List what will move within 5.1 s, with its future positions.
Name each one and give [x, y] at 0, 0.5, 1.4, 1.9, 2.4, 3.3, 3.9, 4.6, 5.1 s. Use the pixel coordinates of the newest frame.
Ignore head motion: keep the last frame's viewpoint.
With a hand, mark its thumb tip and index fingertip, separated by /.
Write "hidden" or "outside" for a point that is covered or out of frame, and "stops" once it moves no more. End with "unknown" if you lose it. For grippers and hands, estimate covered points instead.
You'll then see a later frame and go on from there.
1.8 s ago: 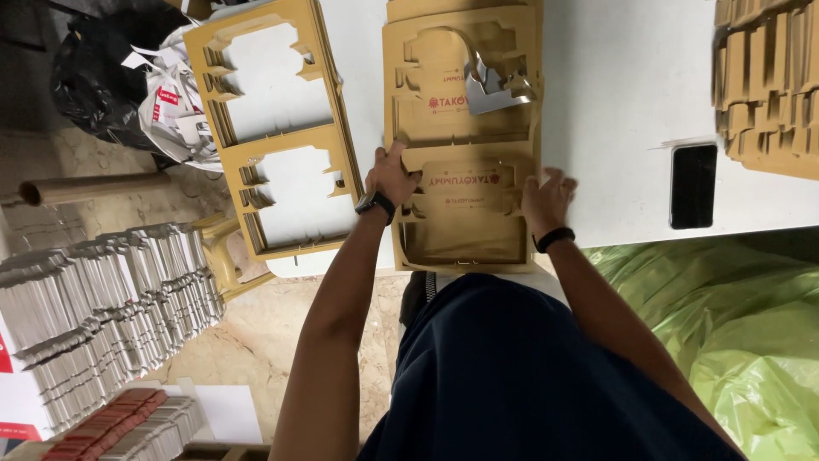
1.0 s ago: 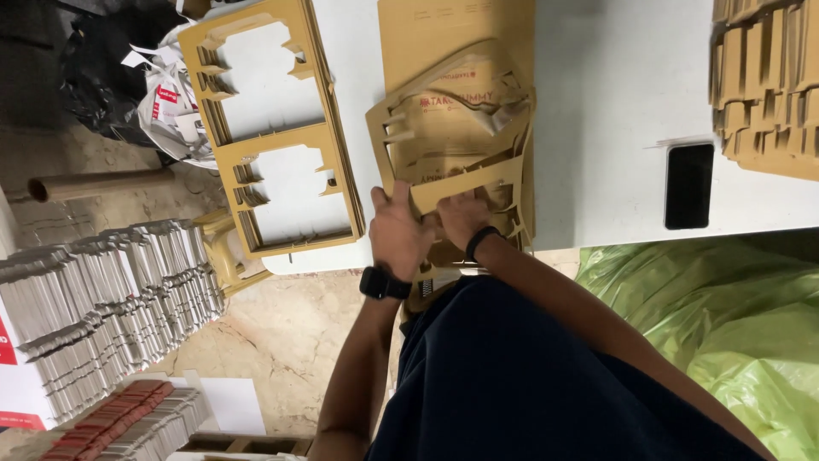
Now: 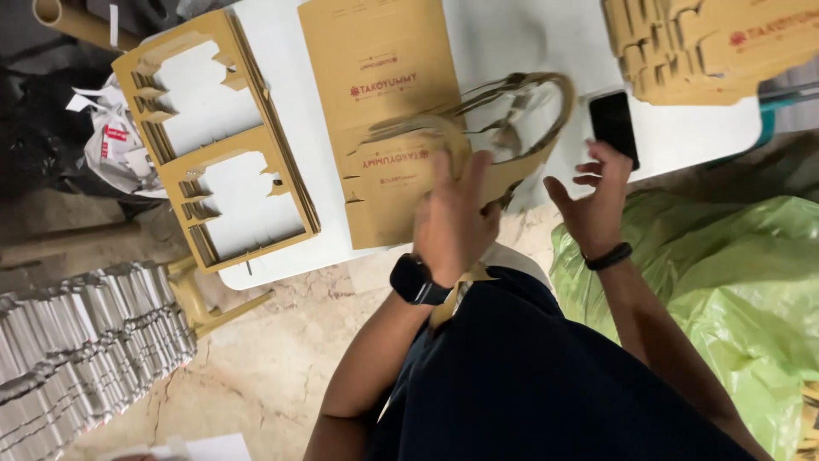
bunch of brown cardboard cut-out frames: [499, 175] [504, 262] [310, 337] [286, 239] [254, 174] [250, 200] [211, 211] [195, 218] [233, 227]
left hand: [487, 209]/[482, 162] [455, 301]/[443, 261] [279, 393]/[239, 376] [255, 300]/[200, 279] [224, 249]/[157, 232] [231, 258]/[185, 250] [208, 262]/[155, 238] [206, 261]/[152, 236] [197, 298]/[146, 272]
right hand: [547, 180]/[575, 151] [549, 257]/[599, 209] [370, 315]/[363, 277] [360, 211]/[349, 181] [333, 121]/[312, 84] [319, 172]/[284, 118] [345, 322]/[335, 309] [317, 225]/[309, 215] [302, 187]/[278, 142]

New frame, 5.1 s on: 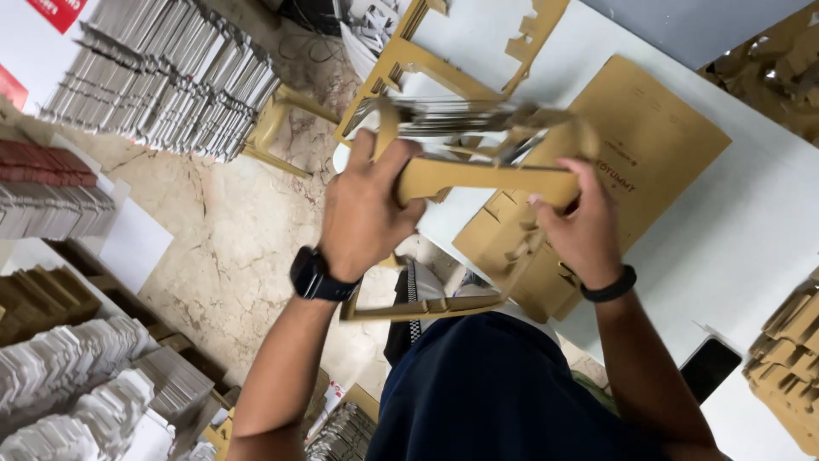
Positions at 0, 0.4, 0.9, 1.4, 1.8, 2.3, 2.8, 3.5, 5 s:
bunch of brown cardboard cut-out frames: [480, 177] [472, 97] [434, 44] [435, 8] [425, 44] [431, 43] [440, 21] [452, 95] [446, 76]
left hand: [414, 198]/[420, 150] [395, 119]/[397, 64] [362, 39]/outside outside [356, 32]/outside [357, 27]/outside [371, 13]/outside [403, 92]/[415, 66] [410, 169]/[421, 132]
right hand: [536, 198]/[562, 154] [530, 133]/[572, 65] [495, 106]/[526, 63] [488, 84]/[522, 36] [468, 106]/[493, 69] [473, 104]/[506, 75] [480, 88]/[512, 51] [475, 131]/[498, 108] [518, 257]/[576, 282]

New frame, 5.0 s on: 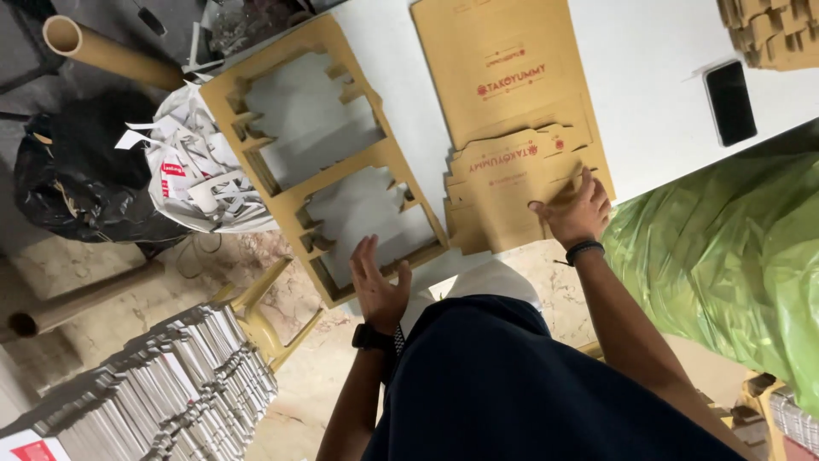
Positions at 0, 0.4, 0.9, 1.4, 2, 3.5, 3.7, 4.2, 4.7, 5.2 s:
bunch of die-cut Takoyummy box blanks: [514, 187] [540, 181] [541, 180] [547, 226] [553, 217] outside outside outside stops
left hand: [402, 263]/[375, 236] [492, 233]/[469, 207] [515, 214]/[477, 201] [517, 253]/[469, 244] [511, 243]/[492, 219] [618, 210]/[590, 182] [662, 198]/[646, 171] [508, 232]/[487, 220] [491, 231]/[472, 231] [510, 222]/[483, 225]
right hand: [533, 205]/[586, 168] [564, 199]/[603, 169] [571, 203]/[597, 177] [589, 239]/[586, 222] [585, 216]/[595, 200] outside outside outside [595, 199]/[607, 176] [602, 188]/[610, 177]

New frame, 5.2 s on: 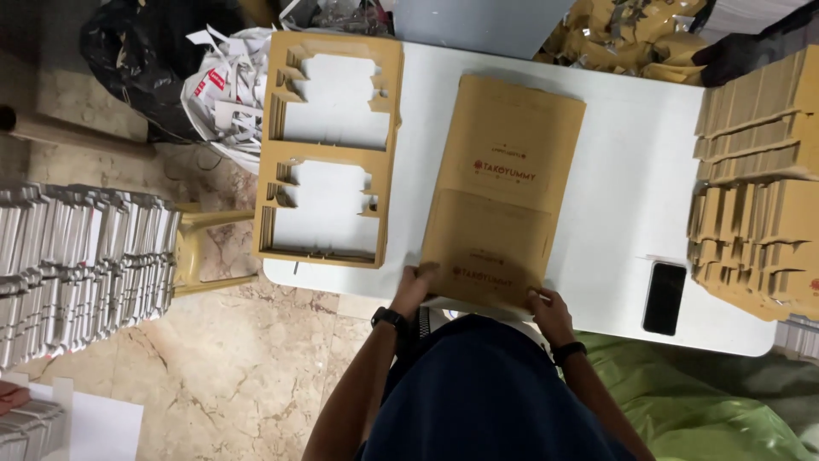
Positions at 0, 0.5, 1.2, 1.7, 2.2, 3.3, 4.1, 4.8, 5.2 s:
bunch of rectangular Takoyummy cardboard sheets: [499, 195] [507, 199] [509, 193] [513, 175] [501, 193] [504, 202] [501, 201] [497, 197] [498, 191]
left hand: [437, 268]/[420, 262] [452, 255]/[437, 251] [452, 230]/[429, 187] [480, 134]/[461, 135] [459, 137]/[456, 144] [448, 272]/[427, 261] [437, 270]/[420, 273] [441, 275]/[420, 278] [450, 265]/[434, 273]
right hand: [526, 291]/[540, 289] [565, 283]/[553, 284] [587, 213]/[576, 214] [572, 130]/[565, 152] [569, 147]/[562, 169] [524, 312]/[554, 277] [440, 277]/[455, 292] [443, 275]/[450, 286] [437, 278]/[450, 286]

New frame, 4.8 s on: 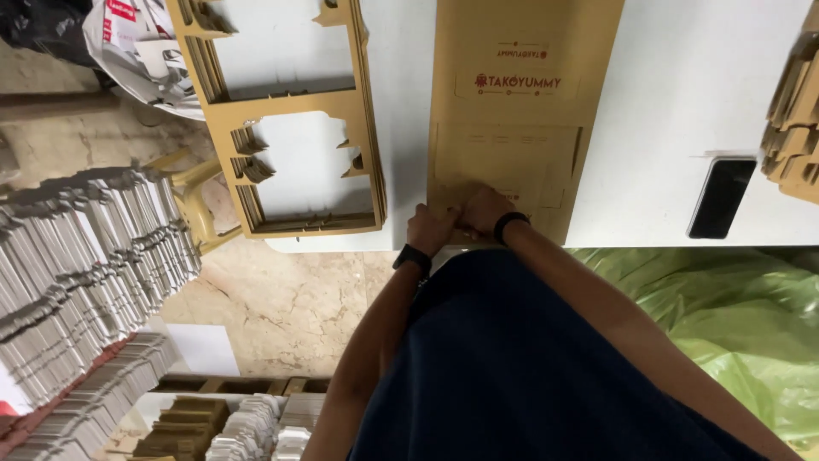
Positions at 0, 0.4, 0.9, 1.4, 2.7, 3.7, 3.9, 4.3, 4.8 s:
left hand: [456, 217]/[433, 219] [463, 211]/[447, 217] [467, 215]/[447, 218] [469, 209]/[442, 207] [450, 178]/[439, 195] [448, 185]/[427, 199] [445, 189]/[429, 204] [454, 185]/[436, 199] [452, 178]/[433, 189]
right hand: [457, 223]/[466, 234] [452, 220]/[468, 224] [455, 219]/[471, 224] [454, 206]/[465, 207] [450, 176]/[459, 196] [442, 197]/[458, 210] [457, 203]/[464, 218] [453, 204]/[461, 208] [465, 191]/[465, 201]

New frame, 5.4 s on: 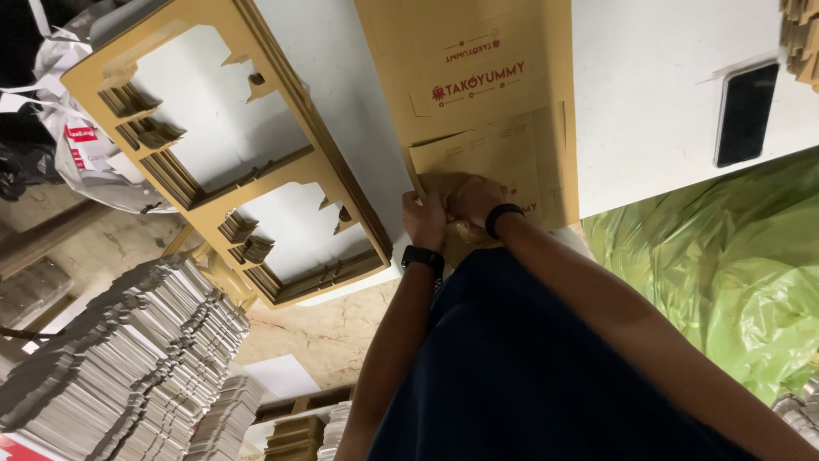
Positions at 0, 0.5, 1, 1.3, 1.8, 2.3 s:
bunch of rectangular Takoyummy cardboard sheets: [481, 122] [485, 118] [485, 109] [467, 107] [471, 113] [487, 114]
left hand: [432, 197]/[426, 199] [430, 188]/[439, 200] [456, 210]/[443, 200] [451, 224]/[435, 216] [430, 194]/[420, 200] [466, 225]/[435, 213]
right hand: [455, 208]/[468, 220] [458, 209]/[471, 215] [462, 201]/[472, 202] [457, 190]/[457, 194] [440, 214]/[441, 184] [685, 130]/[696, 132]

